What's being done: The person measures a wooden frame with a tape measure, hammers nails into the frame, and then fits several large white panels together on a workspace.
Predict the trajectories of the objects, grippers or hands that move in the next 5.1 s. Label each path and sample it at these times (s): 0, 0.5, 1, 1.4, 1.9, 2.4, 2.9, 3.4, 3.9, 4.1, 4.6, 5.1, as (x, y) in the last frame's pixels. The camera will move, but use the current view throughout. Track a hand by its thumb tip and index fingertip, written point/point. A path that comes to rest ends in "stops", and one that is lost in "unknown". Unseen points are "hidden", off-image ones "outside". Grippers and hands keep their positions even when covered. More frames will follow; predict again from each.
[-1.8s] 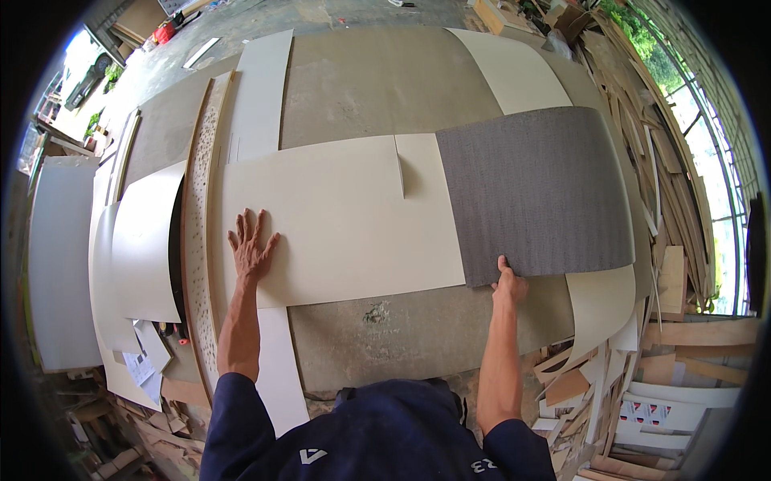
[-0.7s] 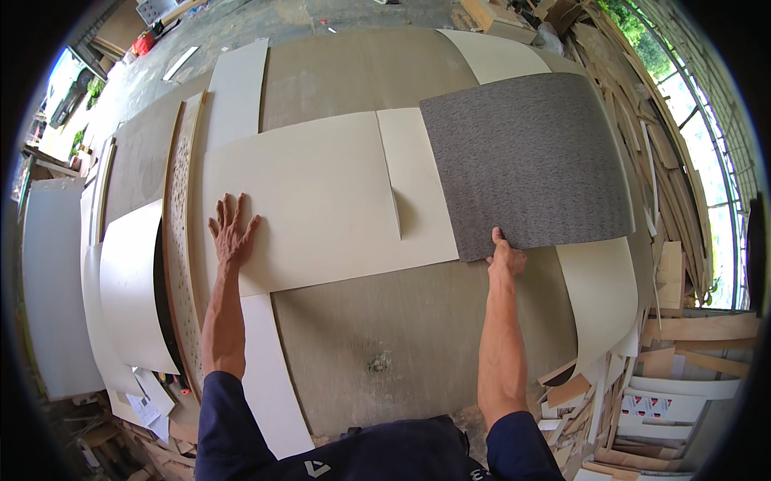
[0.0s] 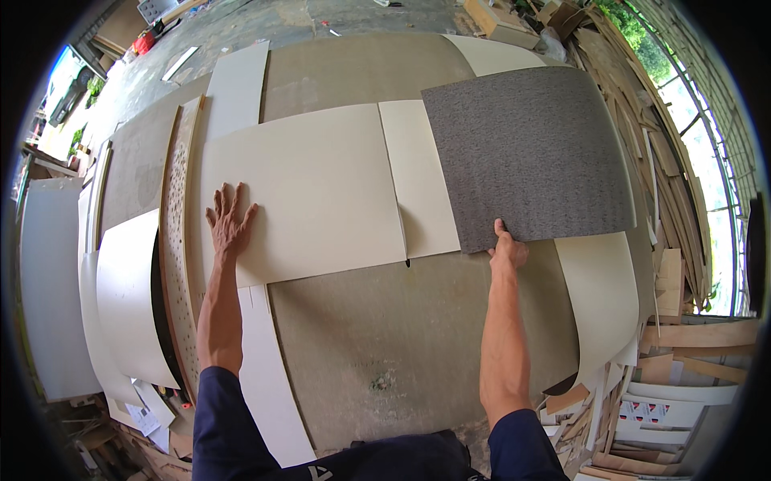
long cream laminate sheet with grey back: (506, 166) (543, 197) (578, 285) (564, 278) (562, 293) (558, 303) (557, 318) (552, 349) (574, 386) (508, 372) (436, 356) (423, 348)
cut cream laminate panel: hidden (306, 159) (300, 143) (265, 144) (125, 211) (132, 309) stops
right hand: (498, 220)/(505, 238) (552, 254)/(558, 261) (556, 344)/(555, 350) (545, 336)/(542, 339) (546, 354)/(543, 355) (537, 366)/(535, 363) (532, 376)/(534, 373) (526, 408)/(528, 400) (664, 424)/(669, 397) (657, 362)/(653, 356) (577, 354)/(574, 352) (539, 377)/(538, 373)

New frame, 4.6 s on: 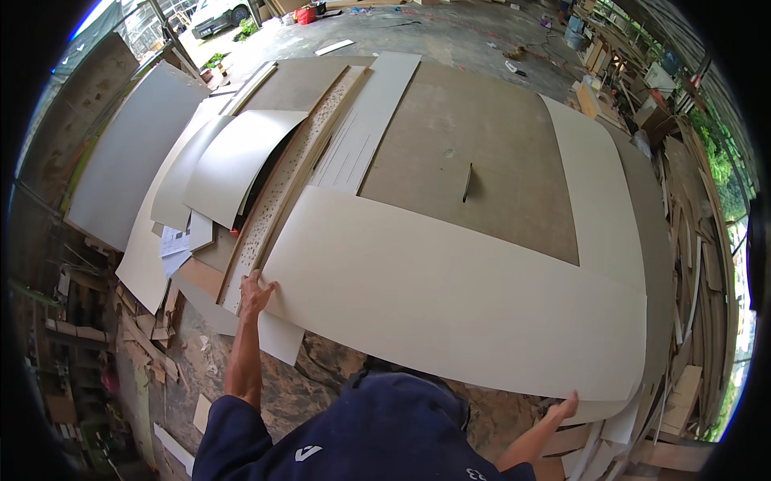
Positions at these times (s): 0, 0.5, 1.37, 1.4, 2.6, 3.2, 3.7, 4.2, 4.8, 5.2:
long cream laminate sheet with grey back: (452, 301) (444, 286) (441, 280) (442, 280) (468, 237) (482, 205) (486, 183) (545, 183) (564, 232) (571, 282)
left hand: (272, 285)/(257, 276) (337, 278)/(327, 254) unknown
right hand: (575, 387)/(572, 387) (532, 383)/(532, 383) (509, 369)/(506, 373) (510, 368)/(507, 372) (507, 309)/(511, 320) (515, 259)/(524, 275) (519, 231)/(529, 247) (522, 218)/(530, 232) (557, 284)/(559, 294) (544, 339)/(546, 348)

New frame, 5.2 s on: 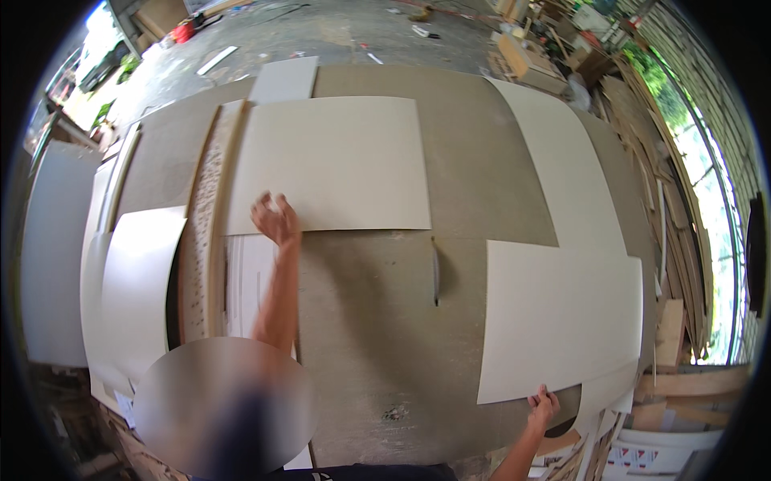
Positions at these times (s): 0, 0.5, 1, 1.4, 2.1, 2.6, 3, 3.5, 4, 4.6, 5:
long cream laminate sheet with grey back: (560, 315) (552, 316) (548, 346) (549, 360) (583, 414) (664, 379) (477, 446) (384, 450) (382, 410) (377, 395) (376, 399)
cut cream laminate panel: (331, 162) (304, 154) (122, 202) (137, 283) (137, 319) stops
left hand: (280, 195)/(267, 194) (289, 179)/(292, 178) (109, 267)/(111, 256) (134, 312)/(136, 304) (343, 394)/(352, 375) (499, 427)/(504, 375) (316, 458)/(339, 423) outside (254, 466)/(253, 456) (268, 451)/(248, 453) (314, 410)/(289, 389)
right hand: (541, 383)/(544, 388) (539, 381)/(541, 386) (530, 403)/(531, 406) (513, 409)/(516, 409) (602, 451)/(610, 441) outside (664, 425)/(669, 410) (514, 330)/(515, 312) (502, 430)/(506, 433) (472, 449)/(467, 447) (473, 445)/(468, 442)

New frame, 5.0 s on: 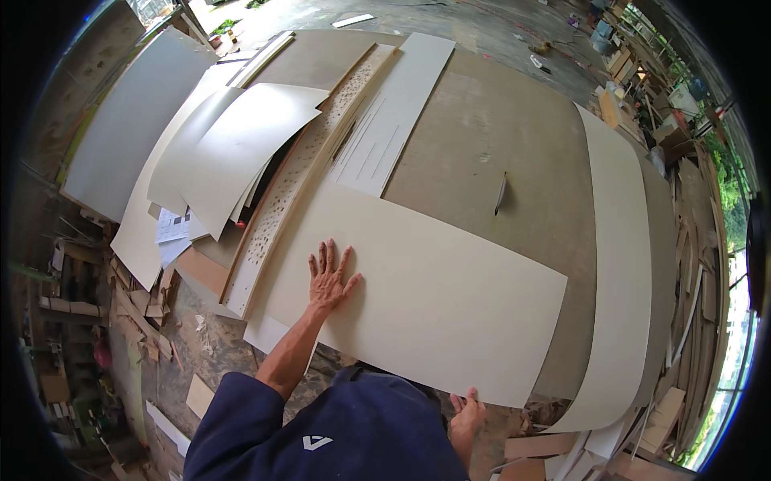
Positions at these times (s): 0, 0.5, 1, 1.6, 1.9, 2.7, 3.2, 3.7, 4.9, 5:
long cream laminate sheet with grey back: (416, 289) (423, 279) (425, 265) (440, 243) (450, 226) (474, 185) (541, 188) (556, 228) (537, 331) (535, 335)
cut cream laminate panel: hidden hidden hidden hidden hidden hidden hidden (439, 142) (293, 49) (283, 56)
right hand: (474, 388)/(470, 387) (486, 377)/(484, 378) (506, 364)/(503, 373) (513, 337)/(511, 345) (518, 320)/(516, 329) (536, 258)/(534, 268) (541, 233)/(542, 247) (559, 282)/(557, 290) (525, 398)/(524, 400) (520, 402)/(519, 404)

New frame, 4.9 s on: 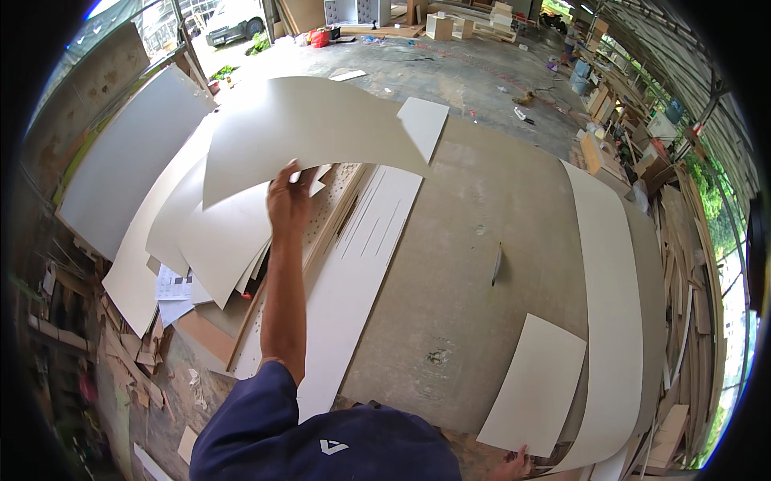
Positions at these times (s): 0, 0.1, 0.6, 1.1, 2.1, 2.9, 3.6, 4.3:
long cream laminate sheet with grey back: (534, 385) (532, 389) (529, 391) (534, 376) (513, 366) (533, 390) (404, 423) (200, 405)
cut cream laminate panel: (307, 126) (295, 129) (257, 209) (251, 215) stops
long narrow cream laminate strip: (612, 295) (612, 295) (612, 295) (612, 295) (594, 328) (604, 330) (611, 313) (611, 313)
left hand: (293, 165)/(297, 159) (278, 174)/(283, 168) (273, 235)/(284, 234) (430, 372)/(433, 378) (483, 420)/(463, 419) (514, 432)/(508, 421) (367, 480)/(361, 468) (219, 480)/(216, 474)
right hand: (527, 446)/(526, 447) (522, 450)/(521, 452) (512, 447)/(509, 449) (521, 436)/(515, 441) (627, 417)/(620, 419) (628, 417)/(631, 418) (453, 441)/(448, 437) (296, 255)/(299, 248)

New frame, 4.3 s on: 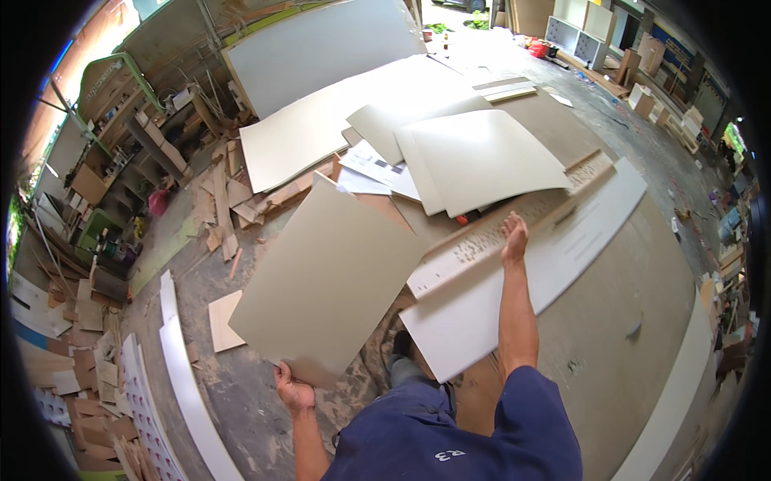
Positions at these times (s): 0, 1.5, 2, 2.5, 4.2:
long cream laminate sheet with grey back: (325, 283) (339, 171) (392, 141) (441, 162) (428, 149)
cut cream laminate panel: (488, 159) (483, 162) (520, 283) (515, 300) (482, 210)
black and yellow tape measure: hidden hidden (461, 203) (461, 203) (319, 295)
left hand: (280, 365)/(281, 357) (282, 219)/(285, 214) (340, 176)/(343, 171) (406, 174)/(391, 167) (307, 280)/(320, 275)
right hand: (513, 215)/(510, 211) (544, 200)/(551, 199) (550, 369)/(555, 362) (525, 394)/(539, 390) (523, 262)/(520, 265)

